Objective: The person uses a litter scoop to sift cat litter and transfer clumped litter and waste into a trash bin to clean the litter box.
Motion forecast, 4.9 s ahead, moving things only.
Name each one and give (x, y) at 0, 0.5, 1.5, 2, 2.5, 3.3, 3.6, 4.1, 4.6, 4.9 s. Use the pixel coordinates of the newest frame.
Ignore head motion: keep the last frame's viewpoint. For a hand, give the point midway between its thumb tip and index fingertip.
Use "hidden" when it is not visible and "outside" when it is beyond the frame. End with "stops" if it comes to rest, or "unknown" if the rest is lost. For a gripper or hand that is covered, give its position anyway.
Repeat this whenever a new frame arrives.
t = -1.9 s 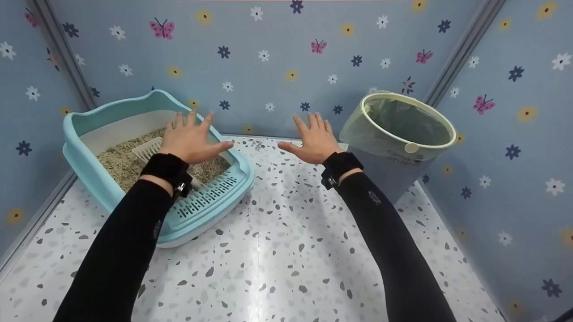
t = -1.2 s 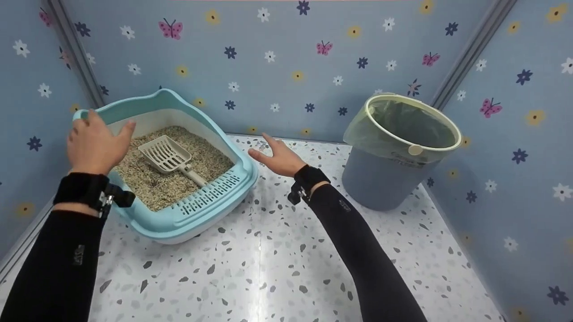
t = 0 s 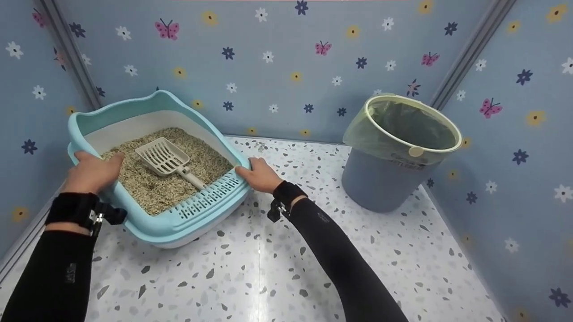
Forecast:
light blue litter box: (160, 169) (170, 170) (194, 173) (199, 173) (215, 174) (225, 174) (225, 174) (226, 172) (232, 174) (235, 177)
right hand: (234, 165) (242, 168) (251, 164) (255, 172) (270, 181) (274, 181) (272, 170) (274, 176) (280, 179) (282, 180)

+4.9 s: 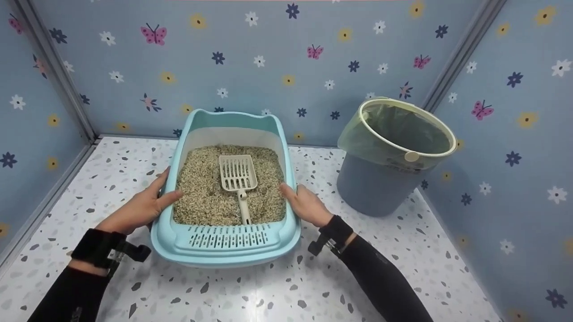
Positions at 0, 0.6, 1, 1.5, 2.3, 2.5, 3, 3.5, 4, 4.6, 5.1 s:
white slotted litter scoop: (239, 181) (239, 181) (239, 181) (239, 181) (236, 178) (236, 178) (235, 177) (233, 167) (247, 171) (271, 195) (272, 202)
right hand: (278, 188) (279, 184) (280, 184) (272, 171) (236, 192) (237, 193) (238, 194) (243, 175) (262, 168) (271, 172) (267, 181)

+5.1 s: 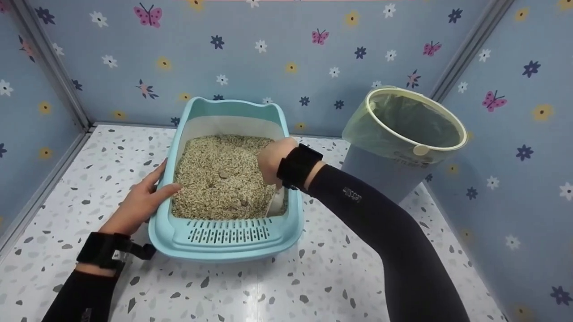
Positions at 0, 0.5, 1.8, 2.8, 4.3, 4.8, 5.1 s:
white slotted litter scoop: (276, 199) (272, 200) (247, 202) (234, 197) (225, 189) stops
right hand: (269, 174) (270, 177) (256, 183) (243, 186) (233, 183) stops

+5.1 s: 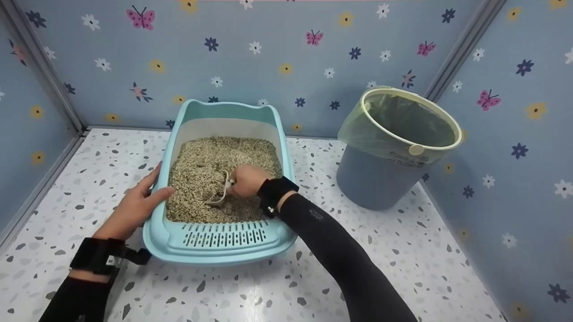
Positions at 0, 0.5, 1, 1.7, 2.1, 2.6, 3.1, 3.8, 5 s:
white slotted litter scoop: (220, 191) (220, 190) (219, 190) (208, 183) (205, 180) (206, 183) (205, 181) (197, 178) (207, 156)
scoopful of clumped litter: hidden hidden hidden (199, 179) (198, 176) (200, 178) (199, 179) (191, 176) (202, 152)
right hand: (228, 186) (229, 184) (229, 184) (227, 182) (226, 179) (228, 180) (226, 178) (213, 178) (227, 163)

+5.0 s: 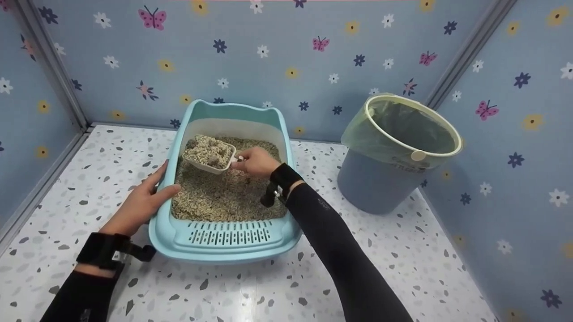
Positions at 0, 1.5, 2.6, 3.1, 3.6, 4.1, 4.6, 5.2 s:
white slotted litter scoop: (213, 156) (246, 157) (262, 173) stops
scoopful of clumped litter: (209, 151) (242, 153) (259, 171) (255, 170) (259, 168) (252, 170) stops
right hand: (232, 163) (265, 169) (281, 175) stops

